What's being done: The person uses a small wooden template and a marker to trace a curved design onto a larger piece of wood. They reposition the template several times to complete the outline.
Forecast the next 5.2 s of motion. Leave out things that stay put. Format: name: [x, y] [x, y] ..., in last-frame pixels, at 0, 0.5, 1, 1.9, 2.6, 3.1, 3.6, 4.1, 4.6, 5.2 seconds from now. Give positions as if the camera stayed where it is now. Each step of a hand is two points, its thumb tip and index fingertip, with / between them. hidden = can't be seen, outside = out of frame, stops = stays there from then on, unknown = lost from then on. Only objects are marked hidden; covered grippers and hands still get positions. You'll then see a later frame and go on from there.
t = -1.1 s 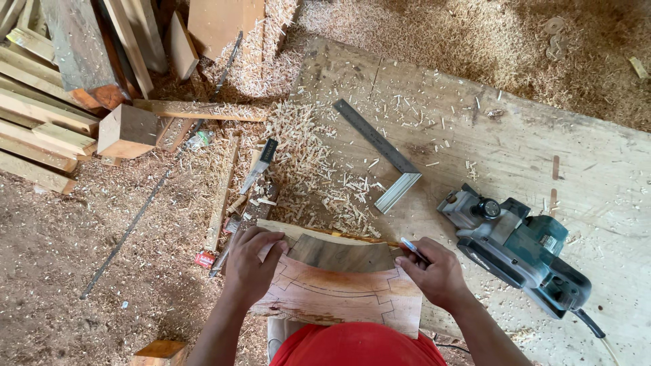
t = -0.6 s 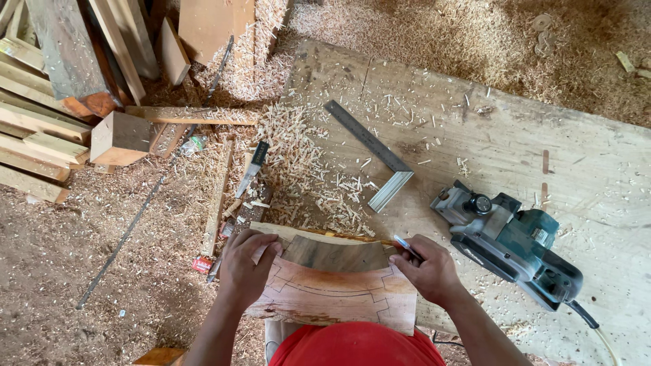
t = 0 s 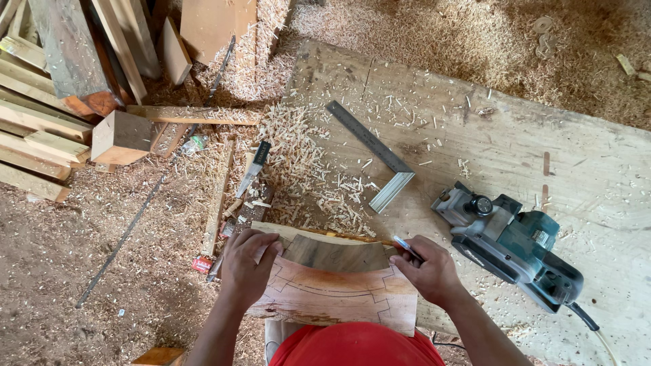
light blue marker pen: [407, 248] [408, 248] [408, 248] [408, 250] [407, 250] [408, 250] [413, 251] [354, 303] [305, 291] [308, 288]
left hand: [278, 244]/[275, 238] [278, 244]/[274, 238] [277, 244]/[274, 239] [278, 244]/[274, 239] [278, 245]/[274, 239] [278, 245]/[275, 240] [280, 246]/[273, 229] [326, 253]/[336, 215] [319, 252]/[332, 225] [315, 244]/[333, 228]
right hand: [393, 261]/[397, 249] [392, 261]/[397, 250] [392, 261]/[397, 249] [393, 262]/[398, 250] [392, 261]/[397, 249] [393, 261]/[398, 251] [399, 259]/[403, 250] [339, 297]/[336, 287] [295, 287]/[288, 273] [303, 288]/[295, 274]

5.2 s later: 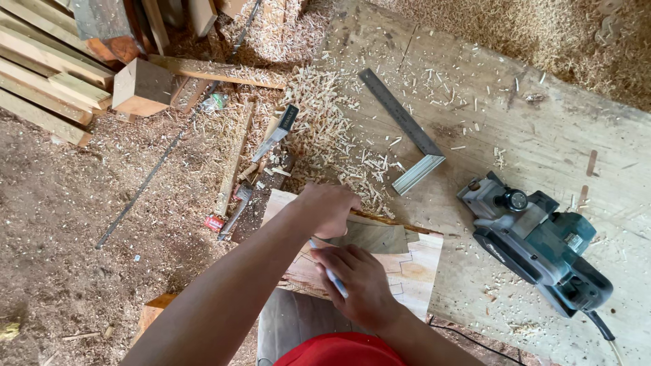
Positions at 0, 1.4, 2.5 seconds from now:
small curved dark wooden template: [361, 236] [365, 238] [209, 312]
light blue marker pen: [330, 270] [479, 294] hidden
left hand: [338, 225]/[357, 209] [340, 231]/[356, 206] [222, 317]/[198, 314]
right hand: [324, 270]/[318, 254] [462, 285]/[458, 277] [574, 267]/[542, 264]

